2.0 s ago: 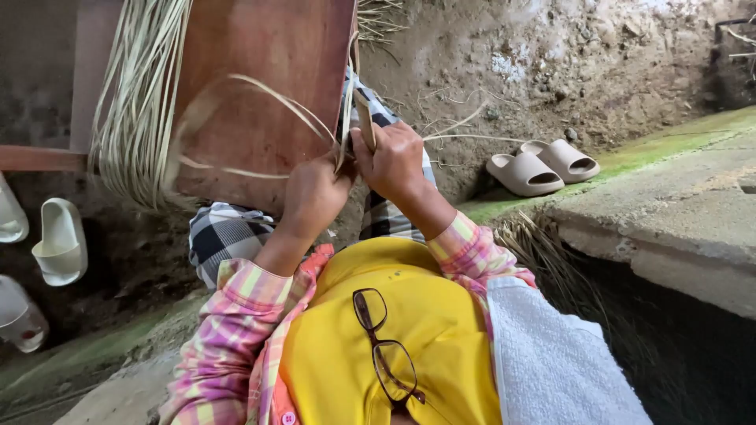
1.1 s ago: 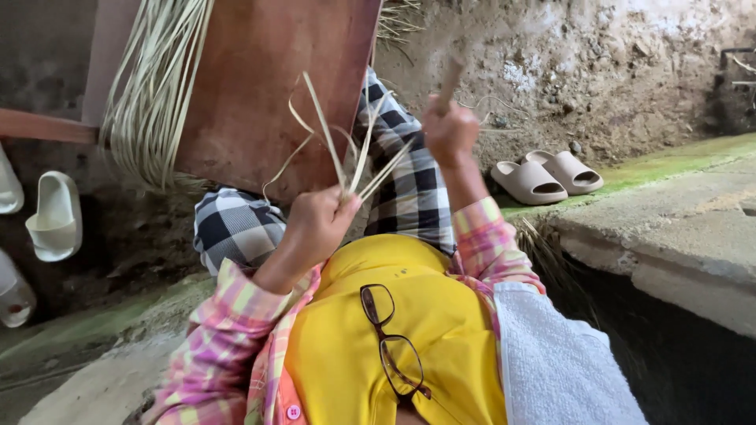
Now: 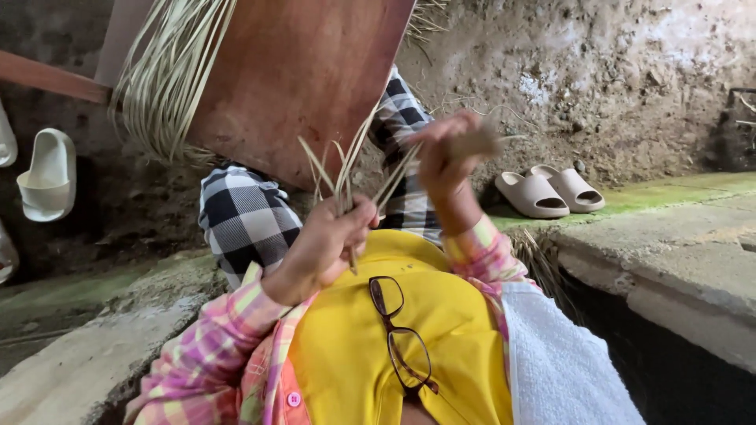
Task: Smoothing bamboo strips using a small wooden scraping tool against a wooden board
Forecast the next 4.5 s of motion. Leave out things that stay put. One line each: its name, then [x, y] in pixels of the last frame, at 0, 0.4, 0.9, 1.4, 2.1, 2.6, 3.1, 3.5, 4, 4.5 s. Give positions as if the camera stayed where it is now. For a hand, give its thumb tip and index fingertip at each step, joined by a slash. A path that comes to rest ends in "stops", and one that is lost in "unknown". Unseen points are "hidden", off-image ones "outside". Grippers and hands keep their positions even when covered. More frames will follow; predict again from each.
flat wooden scraping tool: [463, 146] [555, 102] [432, 151] [406, 187] [417, 173] [422, 189] [425, 214] [488, 214] [467, 169] [448, 165]
small bunch of bamboo strips: [347, 187] [316, 198] [359, 170] [356, 157] [348, 137] [317, 114] [240, 77] [208, 57] [402, 154] [399, 148]
left hand: [374, 206]/[375, 218] [321, 232]/[328, 257] [381, 188]/[379, 188] [385, 178]/[382, 170] [379, 149]/[376, 147] [349, 119]/[344, 117] [267, 75]/[260, 77] [155, 50]/[171, 67] [433, 190]/[417, 176] [410, 174]/[413, 155]
right hand: [446, 133]/[453, 122] [548, 90]/[521, 105] [399, 160]/[390, 162] [379, 197]/[383, 210] [385, 185]/[382, 191] [389, 198]/[389, 208] [398, 227]/[397, 231] [445, 234]/[448, 247] [429, 162]/[437, 164] [422, 164]/[423, 157]

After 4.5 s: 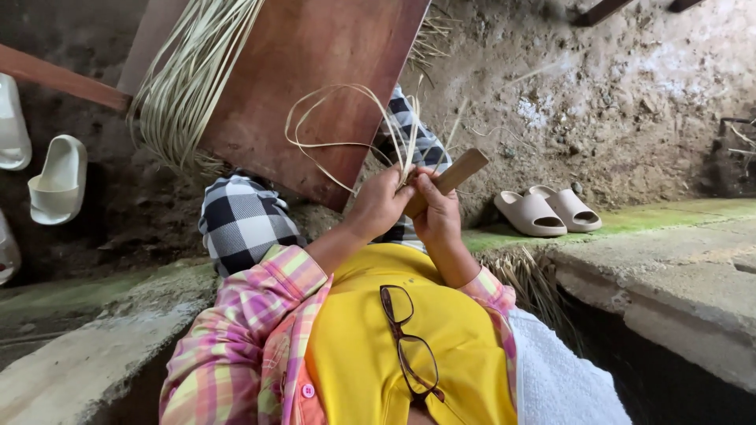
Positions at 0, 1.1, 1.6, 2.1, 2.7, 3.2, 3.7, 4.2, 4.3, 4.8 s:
flat wooden scraping tool: [448, 181] [436, 174] [524, 144] [421, 155] [519, 140] [529, 128] [496, 140] [435, 155] [450, 148] [482, 134]
small bunch of bamboo strips: [402, 163] [402, 180] [367, 208] [375, 212] [332, 143] [350, 163] [361, 181] [372, 203] [367, 204] [334, 214]
left hand: [412, 187]/[415, 170] [406, 207]/[390, 216] [377, 247]/[342, 252] [358, 240]/[348, 234] [342, 155]/[344, 164] [357, 163]/[356, 168] [374, 198]/[364, 217] [374, 225]/[370, 239] [369, 230]/[362, 246] [333, 236]/[329, 234]
right hand: [423, 178]/[424, 172] [418, 177]/[418, 192] [515, 152]/[511, 159] [403, 161]/[393, 173] [503, 129]/[477, 134] [510, 134]/[505, 152] [474, 140]/[460, 158] [420, 158]/[412, 170] [430, 150]/[424, 158] [452, 131]/[449, 139]

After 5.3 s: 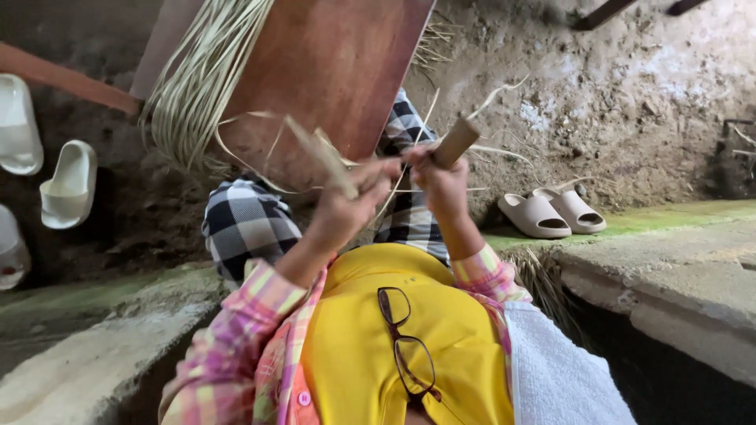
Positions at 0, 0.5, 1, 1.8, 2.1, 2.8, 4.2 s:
flat wooden scraping tool: [452, 145] [446, 151] [471, 144] [465, 115] [520, 121] [477, 143] [485, 149]
small bunch of bamboo strips: [340, 175] [364, 155] [365, 155] [349, 196] [309, 195] [335, 170] [333, 171]
left hand: [389, 182]/[398, 162] [390, 177]/[392, 182] [385, 168]/[385, 173] [368, 215]/[367, 219] [321, 228]/[323, 231] [352, 180]/[326, 207] [359, 191]/[358, 195]
right hand: [411, 147]/[415, 152] [409, 158]/[408, 165] [449, 148]/[429, 142] [443, 125]/[438, 134] [503, 131]/[497, 138] [463, 148]/[449, 165] [466, 149]/[438, 154]

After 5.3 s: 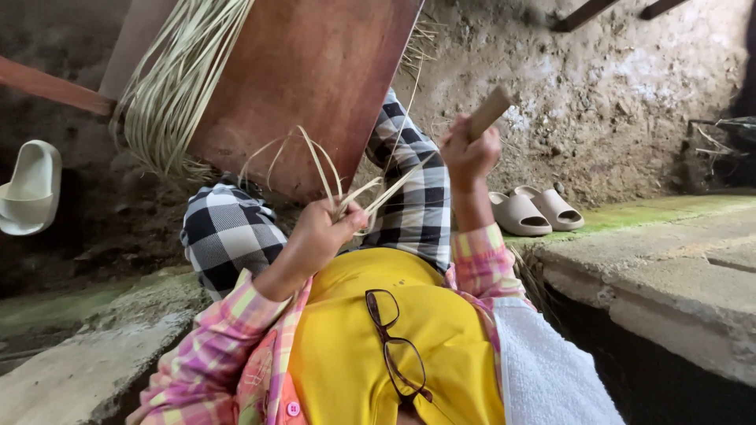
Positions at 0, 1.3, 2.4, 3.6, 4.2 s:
flat wooden scraping tool: [482, 118] [473, 100] [443, 145] [520, 153] [486, 173]
small bunch of bamboo strips: [350, 198] [308, 227] [301, 222] [376, 171] [401, 125]
left hand: [365, 218]/[364, 226] [309, 250]/[296, 249] [298, 256]/[289, 251] [383, 273]/[391, 224] [387, 157]/[382, 167]
right hand: [461, 119]/[451, 127] [455, 110]/[455, 126] [411, 154]/[400, 163] [509, 161]/[505, 172] [473, 184]/[469, 196]

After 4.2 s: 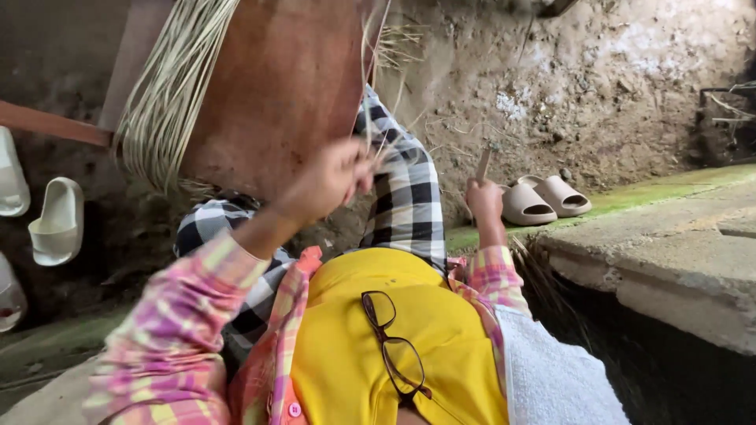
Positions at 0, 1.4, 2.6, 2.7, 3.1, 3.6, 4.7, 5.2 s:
flat wooden scraping tool: [482, 169] [560, 120] [471, 111] [496, 120] [418, 144] [373, 122] [351, 152] [431, 103]
small bunch of bamboo strips: [378, 130] [359, 170] [329, 226] [321, 230] [361, 149] [341, 172] [354, 193] [353, 205]
left hand: [368, 162]/[364, 172] [186, 204]/[196, 196] [169, 317]/[179, 288] [151, 344]/[141, 303] [294, 192]/[306, 206] [321, 207]/[316, 220] [343, 212]/[342, 223] [280, 268]/[279, 276]
right hand: [469, 181]/[467, 194] [545, 125]/[540, 140] [458, 121]/[456, 128] [483, 130]/[484, 133] [403, 142]/[403, 115] [363, 128]/[351, 143] [338, 175]/[363, 188] [421, 112]/[417, 131]

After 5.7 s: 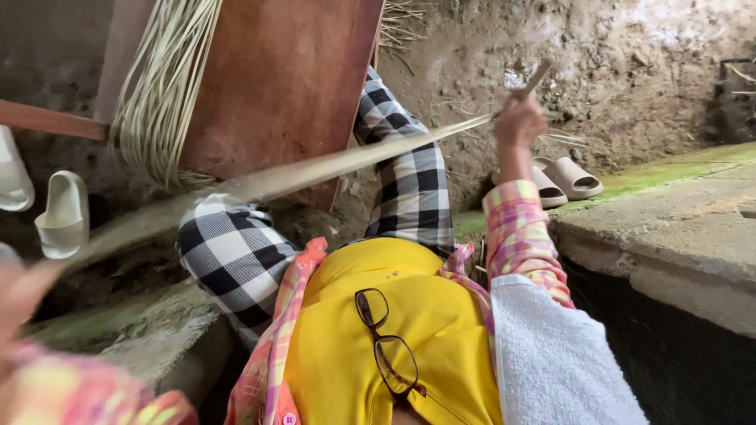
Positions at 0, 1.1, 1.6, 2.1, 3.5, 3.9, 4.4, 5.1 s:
flat wooden scraping tool: [532, 84] [433, 64] [501, 99] [581, 142] hidden [684, 148] [565, 221] [543, 234]
small bunch of bamboo strips: [295, 176] [307, 176] [246, 182] [374, 111] [528, 136] hidden hidden hidden
left hand: [77, 255]/[89, 240] [181, 251]/[198, 252] unknown
right hand: [516, 77]/[506, 97] [419, 75]/[413, 87] [482, 106]/[481, 119] [560, 138]/[552, 139] unknown

